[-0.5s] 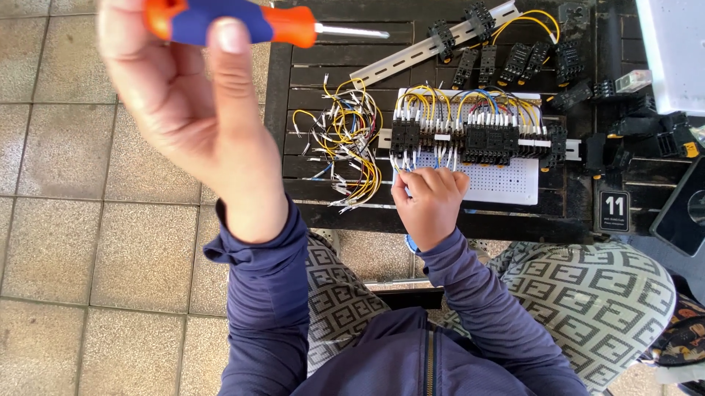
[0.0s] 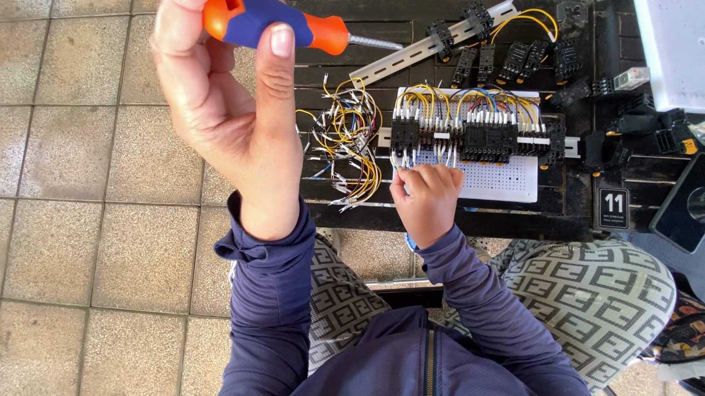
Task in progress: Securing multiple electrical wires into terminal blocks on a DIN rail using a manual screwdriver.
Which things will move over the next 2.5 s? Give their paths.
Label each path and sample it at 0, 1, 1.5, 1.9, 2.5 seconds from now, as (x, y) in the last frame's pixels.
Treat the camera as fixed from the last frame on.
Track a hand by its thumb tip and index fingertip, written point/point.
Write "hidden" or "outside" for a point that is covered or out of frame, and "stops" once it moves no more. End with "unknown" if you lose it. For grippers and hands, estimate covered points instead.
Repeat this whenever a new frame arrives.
orange and blue screwdriver: (300, 30) (313, 31) (347, 47) (387, 92) (405, 114)
left hand: (275, 33)/outside (287, 34)/outside (344, 32)/(308, 6) (392, 80)/(399, 44) (420, 123)/(426, 111)

